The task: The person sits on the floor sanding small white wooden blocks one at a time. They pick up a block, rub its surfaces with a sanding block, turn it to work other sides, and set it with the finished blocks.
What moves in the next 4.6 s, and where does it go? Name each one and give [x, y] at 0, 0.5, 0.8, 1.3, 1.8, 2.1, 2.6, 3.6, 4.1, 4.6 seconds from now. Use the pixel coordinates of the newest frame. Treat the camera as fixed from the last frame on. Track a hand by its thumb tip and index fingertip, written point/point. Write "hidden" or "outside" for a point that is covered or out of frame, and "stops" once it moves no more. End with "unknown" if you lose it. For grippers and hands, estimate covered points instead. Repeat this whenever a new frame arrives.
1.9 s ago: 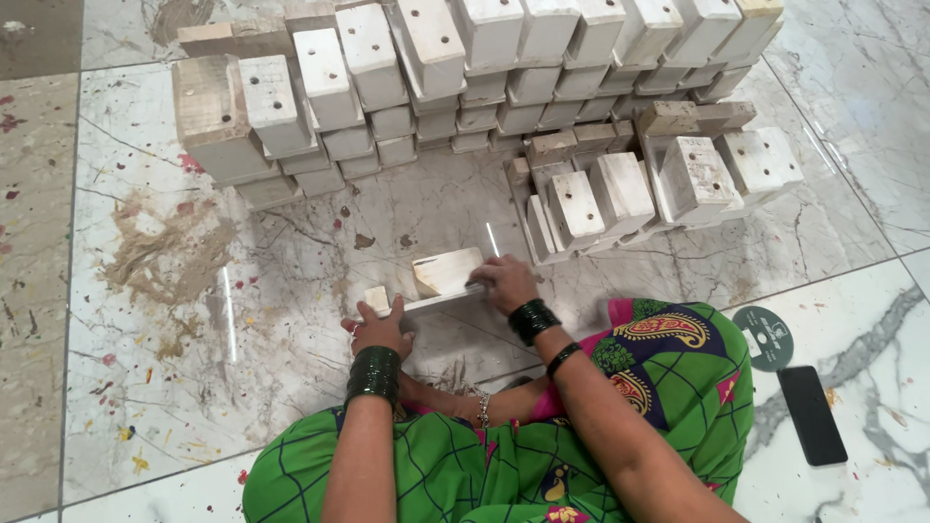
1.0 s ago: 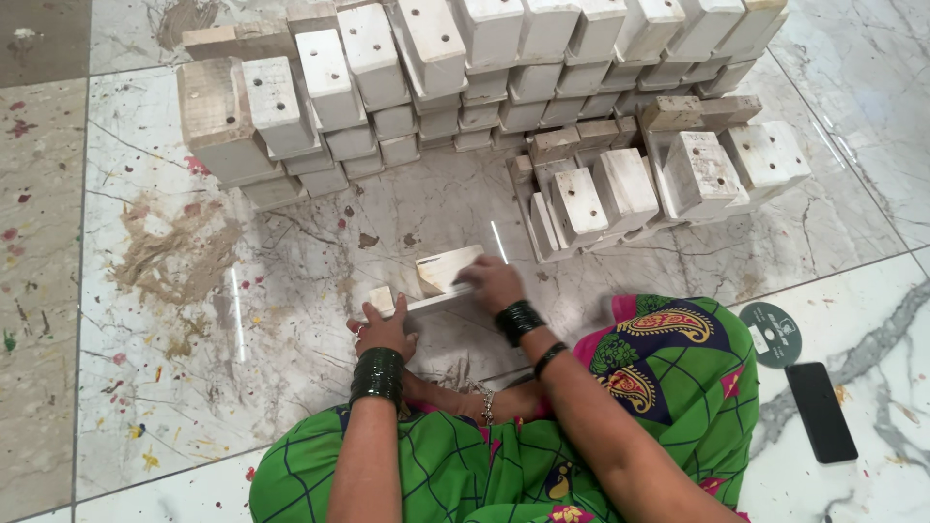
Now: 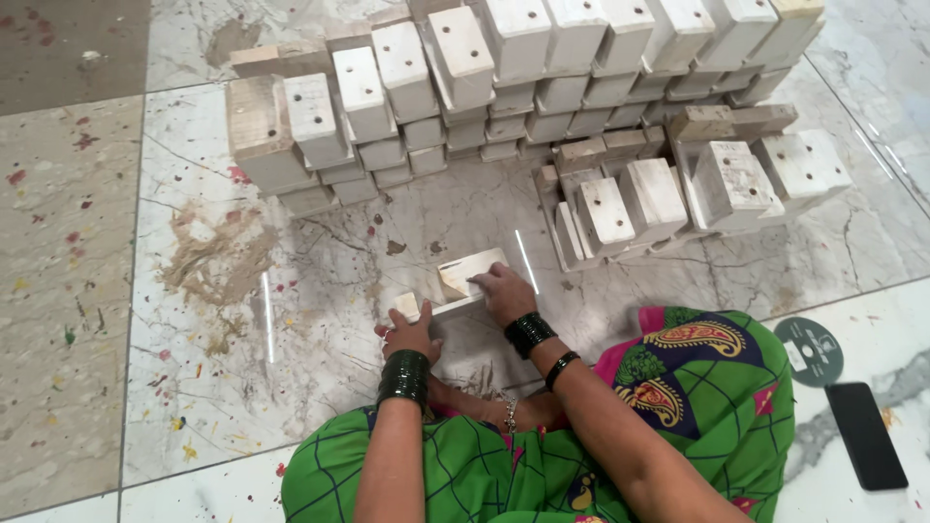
white wooden block on a thin board: [456, 286] [462, 288] [455, 291] [459, 286] [469, 288] [479, 291] [474, 293] [471, 289] [425, 288] [445, 286]
dark grey sanding block: [477, 286] [504, 256] [451, 274] [460, 289] [474, 289] [519, 266] [496, 272] [526, 285] [471, 335] [517, 256]
left hand: [441, 346]/[426, 302] [447, 346]/[431, 301] [444, 345]/[431, 304] [445, 347]/[435, 307] [441, 346]/[441, 310] [444, 346]/[453, 314] [452, 329]/[429, 288] [406, 301]/[404, 301] [385, 288]/[368, 256] [414, 279]/[418, 260]
right hand: [491, 282]/[479, 274] [501, 260]/[502, 251] [458, 281]/[460, 277] [462, 288]/[463, 287] [476, 286]/[480, 286] [517, 271]/[523, 256] [496, 274]/[497, 265] [524, 280]/[529, 279] [472, 336]/[473, 331] [524, 269]/[505, 262]

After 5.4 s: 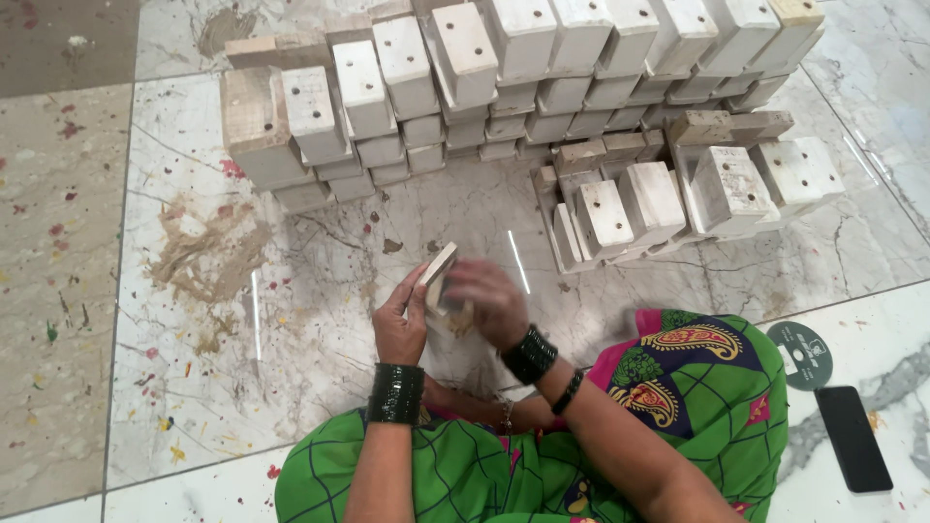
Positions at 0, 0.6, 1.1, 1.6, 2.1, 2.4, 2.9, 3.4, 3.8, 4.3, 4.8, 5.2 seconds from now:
white wooden block on a thin board: [440, 285] [446, 279] [447, 292] [458, 288] [451, 303] [449, 304] [436, 290] [432, 292] [440, 301] [446, 308] [436, 302] [440, 301]
dark grey sanding block: [450, 295] [442, 302] [450, 293] [480, 262] [463, 297] [467, 298] [445, 302] [439, 293] [443, 287] stops
left hand: [422, 285]/[422, 264] [427, 288]/[424, 268] [427, 289]/[424, 269] [431, 292]/[426, 274] [435, 306]/[432, 265] [438, 290]/[434, 260] stops
right hand: [464, 287]/[453, 293] [456, 295]/[445, 303] [468, 284]/[454, 289] [504, 263]/[483, 262] [478, 298]/[469, 266] [482, 287]/[473, 269] [446, 293]/[445, 254] [440, 280]/[440, 245] [446, 273]/[446, 237] stops

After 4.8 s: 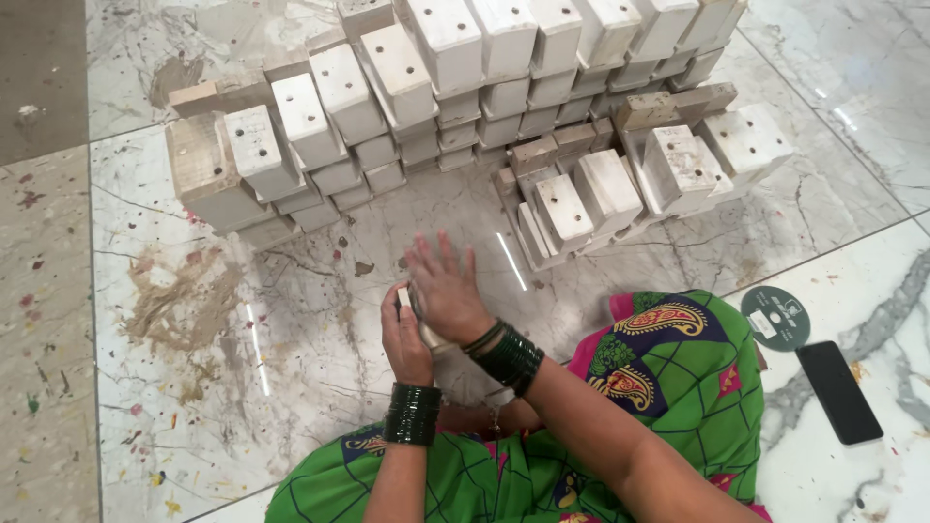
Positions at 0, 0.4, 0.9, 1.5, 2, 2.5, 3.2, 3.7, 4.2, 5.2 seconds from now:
white wooden block on a thin board: [417, 318] [421, 316] [427, 319] [430, 304] [444, 314] [428, 311] [365, 285] hidden hidden [380, 271]
dark grey sanding block: [416, 301] [421, 299] [425, 299] [434, 279] [443, 261] [438, 310] hidden hidden hidden [383, 276]
left hand: [406, 305]/[406, 282] [411, 308]/[407, 284] [413, 306]/[411, 281] [428, 304]/[424, 279] [419, 304]/[415, 279] [417, 305]/[416, 279] [366, 293]/[362, 271] [355, 249]/[350, 252] [341, 256]/[345, 260] [352, 245]/[359, 241]
right hand: [418, 286]/[412, 247] [420, 286]/[418, 249] [423, 284]/[416, 247] [444, 317]/[434, 278] [442, 250]/[439, 245] [450, 346]/[439, 303] [386, 308]/[377, 267] [366, 292]/[360, 246] [360, 279]/[351, 243] [390, 286]/[378, 254]

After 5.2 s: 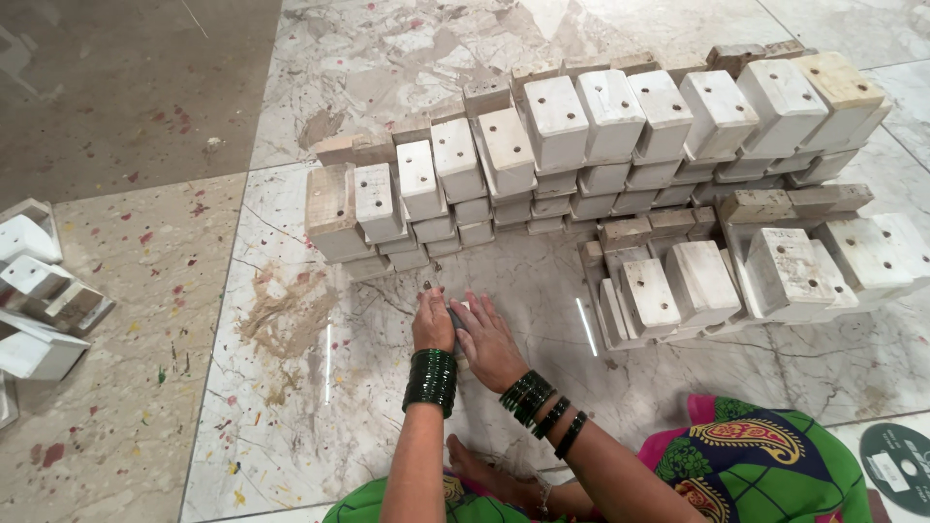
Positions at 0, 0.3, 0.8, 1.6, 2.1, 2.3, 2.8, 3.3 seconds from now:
white wooden block on a thin board: [455, 314] hidden hidden hidden [468, 333] [473, 309] stops
dark grey sanding block: [456, 320] [457, 307] [455, 303] [453, 296] [461, 303] [479, 331] [479, 337] [478, 340]
right hand: [461, 330]/[456, 298] [462, 319]/[455, 290] [464, 319]/[453, 288] [460, 305]/[452, 280] [463, 303]/[455, 281] [478, 333]/[466, 304] [480, 338]/[468, 308] [481, 344]/[468, 314]

